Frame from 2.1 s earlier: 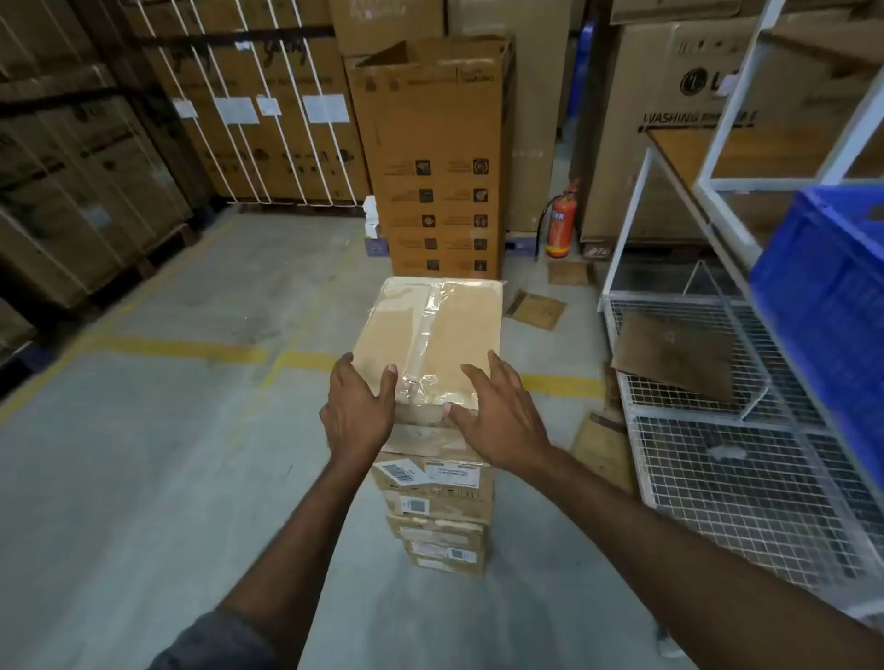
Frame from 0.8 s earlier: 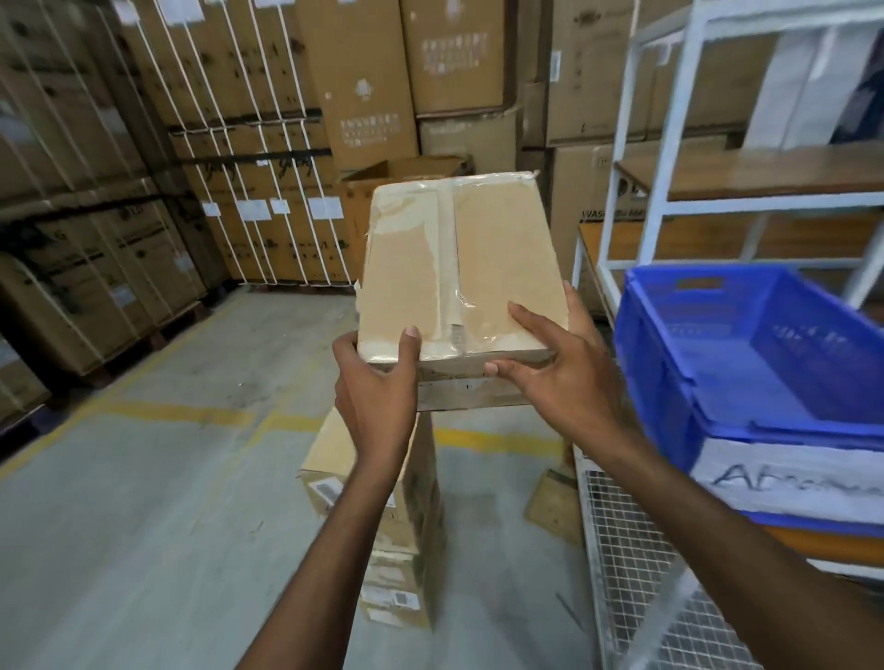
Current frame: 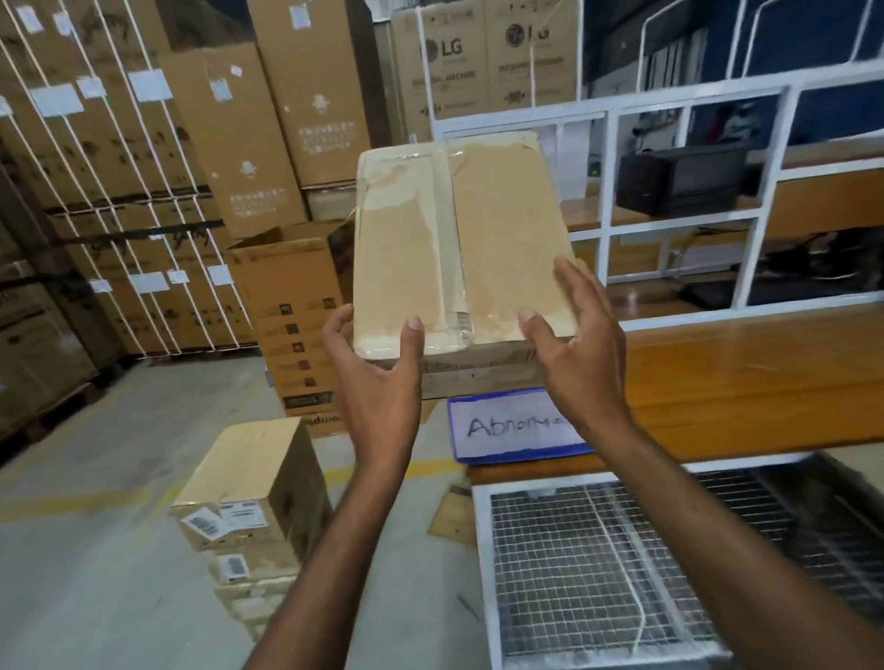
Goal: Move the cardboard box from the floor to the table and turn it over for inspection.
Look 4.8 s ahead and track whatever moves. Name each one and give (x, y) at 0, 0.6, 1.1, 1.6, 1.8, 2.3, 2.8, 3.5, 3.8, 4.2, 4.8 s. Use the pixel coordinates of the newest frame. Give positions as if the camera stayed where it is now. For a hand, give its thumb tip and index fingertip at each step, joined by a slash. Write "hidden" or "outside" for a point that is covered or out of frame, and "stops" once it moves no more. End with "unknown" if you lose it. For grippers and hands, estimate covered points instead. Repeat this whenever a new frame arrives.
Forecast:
taped cardboard box with a torn hole: (460, 263) (715, 218) (770, 264) (737, 345) (736, 360) (717, 367) (711, 368) (703, 370) (693, 378) (694, 369) (728, 316)
left hand: (413, 324)/(358, 312) (672, 278)/(649, 263) (728, 300)/(712, 286) (719, 355)/(696, 349) (721, 367)/(695, 366) (721, 366)/(651, 352) (713, 369)/(644, 347) (672, 343)/(629, 336) (642, 316)/(610, 322) (641, 312)/(610, 307) (669, 250)/(643, 270)
right hand: (527, 310)/(559, 258) (771, 278)/(771, 249) (818, 308)/(818, 284) (780, 358)/(769, 345) (782, 368)/(758, 367) (736, 365)/(753, 341) (734, 371)/(766, 354) (706, 336)/(724, 336) (688, 311)/(709, 309) (689, 305)/(711, 299) (763, 242)/(769, 258)

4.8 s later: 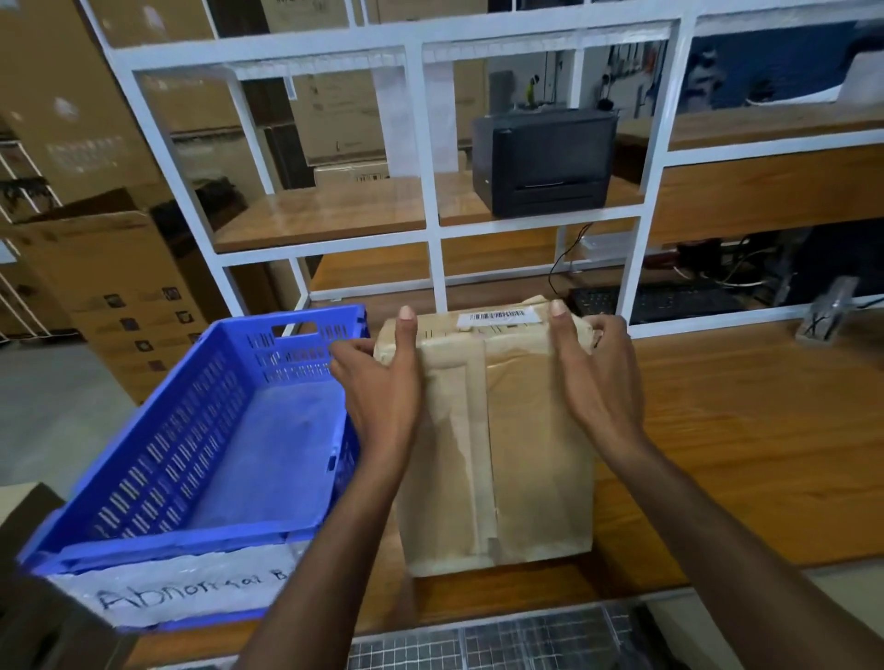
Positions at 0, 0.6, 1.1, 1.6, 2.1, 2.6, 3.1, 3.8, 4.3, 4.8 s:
taped cardboard box with a torn hole: (492, 435) (491, 451) (487, 443) (487, 437) (492, 434) (495, 453) (483, 476) (485, 470) stops
left hand: (404, 315)/(377, 343) (439, 391)/(388, 360) (449, 377)/(389, 329) (439, 318)/(399, 316) (436, 321)/(411, 316) (454, 427)/(417, 399) (447, 492)/(402, 470) (444, 425)/(398, 399) (436, 390)/(396, 375) (439, 377)/(411, 352)
right hand: (557, 308)/(580, 324) (536, 379)/(581, 336) (513, 374)/(560, 335) (507, 315)/(538, 302) (515, 327)/(538, 309) (542, 423)/(560, 383) (540, 487)/(572, 457) (510, 425)/(542, 401) (492, 389)/(521, 365) (499, 362)/(522, 343)

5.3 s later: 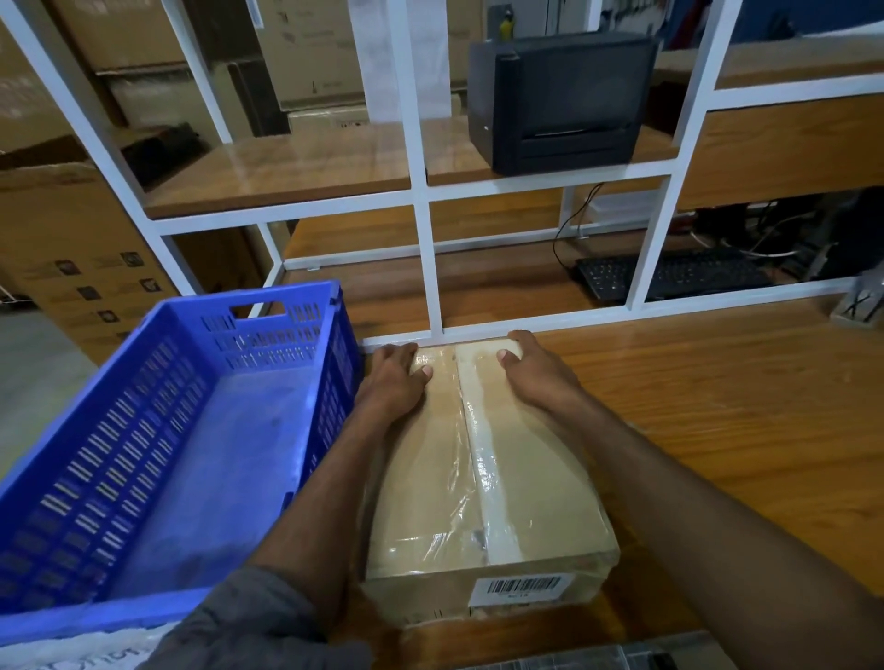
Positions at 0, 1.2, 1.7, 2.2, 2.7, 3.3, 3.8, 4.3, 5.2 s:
taped cardboard box with a torn hole: (483, 479) (476, 422) (473, 421) (475, 412) (479, 409) (447, 421) (444, 439) (461, 448) (480, 474)
left hand: (431, 362)/(415, 339) (422, 386)/(408, 357) (438, 350)/(419, 346) (443, 312)/(442, 302) (468, 315)/(445, 279) (483, 373)/(495, 347) (552, 442)/(501, 352) (446, 426)/(421, 369) (419, 316)/(358, 255)
right hand: (503, 347)/(510, 332) (545, 392)/(555, 347) (501, 375)/(520, 339) (516, 315)/(507, 315) (511, 302)/(503, 257) (589, 307)/(553, 285) (574, 307)/(550, 286) (506, 410)/(511, 357) (504, 298)/(534, 243)

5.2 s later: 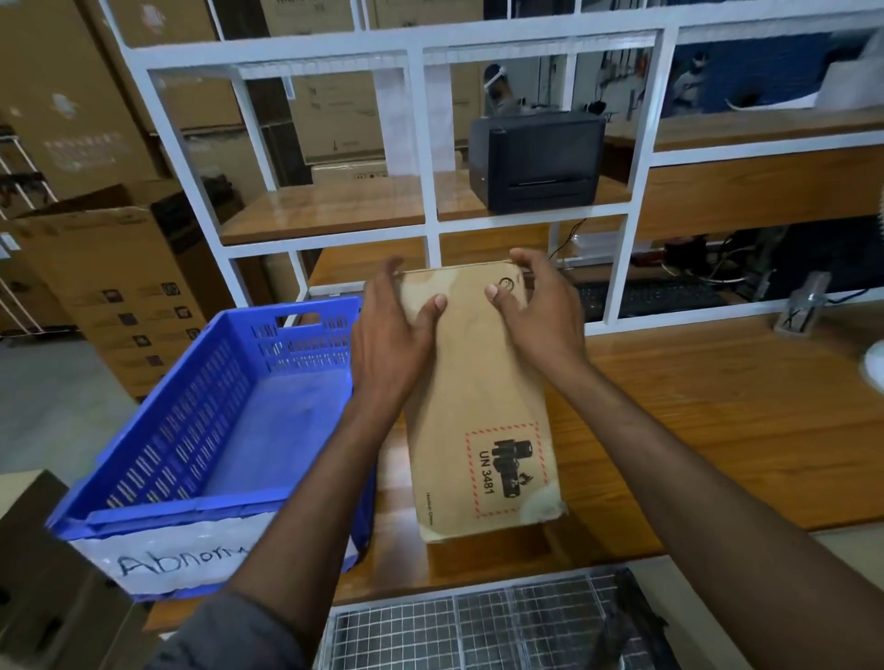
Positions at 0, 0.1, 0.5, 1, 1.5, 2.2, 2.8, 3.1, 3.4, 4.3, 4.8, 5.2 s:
taped cardboard box with a torn hole: (479, 401) (475, 394) (461, 369) (460, 399) (461, 390) (459, 391) (450, 364) (451, 360) (455, 364) (481, 394) (479, 379) (472, 374)
left hand: (440, 292)/(401, 255) (435, 303)/(402, 263) (444, 336)/(429, 301) (439, 287)/(390, 256) (446, 329)/(390, 296) (445, 378)/(399, 332) (460, 420)/(407, 355) (456, 408)/(399, 351) (448, 441)/(409, 366) (457, 346)/(397, 306) (446, 335)/(419, 301) (456, 390)/(415, 311)
right hand: (494, 283)/(513, 249) (490, 291)/(503, 252) (492, 302)/(497, 285) (466, 283)/(489, 263) (465, 328)/(489, 316) (467, 362)/(495, 336) (473, 401)/(496, 364) (470, 400)/(498, 357) (484, 450)/(499, 369) (500, 338)/(528, 303) (495, 339)/(515, 290) (488, 368)/(508, 323)

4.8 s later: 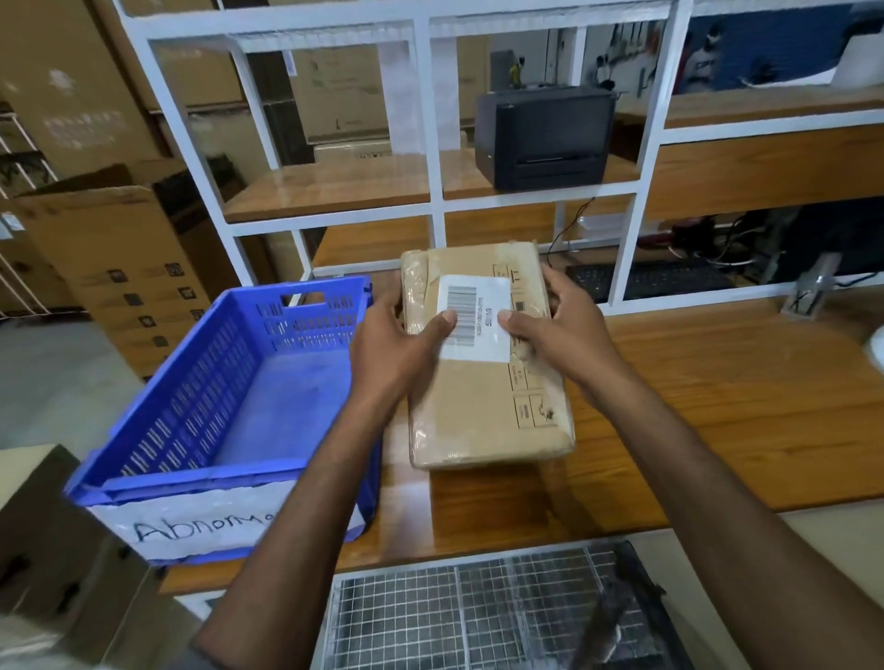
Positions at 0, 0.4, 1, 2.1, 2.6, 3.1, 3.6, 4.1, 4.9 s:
taped cardboard box with a torn hole: (485, 355) (478, 350) (471, 352) (470, 383) (458, 366) (435, 332) (404, 241) (450, 279) (468, 351)
left hand: (452, 310)/(426, 277) (462, 365)/(421, 287) (473, 376)/(437, 302) (432, 280)/(395, 262) (438, 364)/(379, 286) (412, 317)/(347, 252) (384, 252)/(286, 182) (438, 345)/(353, 199) (482, 382)/(397, 310)
right hand: (501, 315)/(522, 267) (494, 343)/(515, 300) (492, 351)/(518, 287) (490, 281)/(520, 244) (468, 359)/(508, 289) (445, 341)/(475, 253) (428, 256)/(468, 147) (469, 328)/(504, 205) (468, 416)/(532, 327)

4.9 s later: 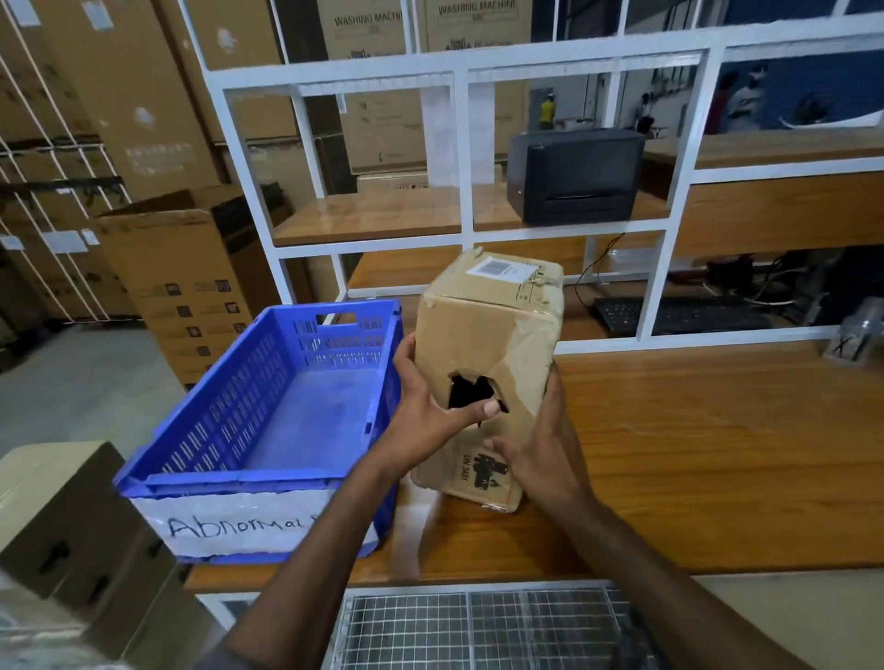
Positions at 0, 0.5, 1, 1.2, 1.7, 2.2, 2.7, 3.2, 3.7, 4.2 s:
taped cardboard box with a torn hole: (486, 376) (464, 399) (462, 384) (464, 379) (465, 376) (477, 345) (386, 216) (252, 272) (272, 308) (285, 328)
left hand: (497, 406)/(421, 334) (425, 372)/(384, 343) (499, 392)/(417, 361) (493, 387)/(427, 359) (539, 398)/(450, 365) (492, 329)/(419, 334) (323, 186)/(298, 175) (185, 232)/(182, 224) (223, 273)/(220, 269) (236, 292)/(236, 287)
right hand: (483, 439)/(550, 356) (524, 322)/(523, 320) (486, 325)/(498, 298) (498, 317)/(501, 299) (497, 305)/(516, 285) (514, 297)/(543, 277) (419, 213)/(484, 158) (311, 280)/(323, 227) (323, 307)/(338, 260) (327, 328)/(338, 276)

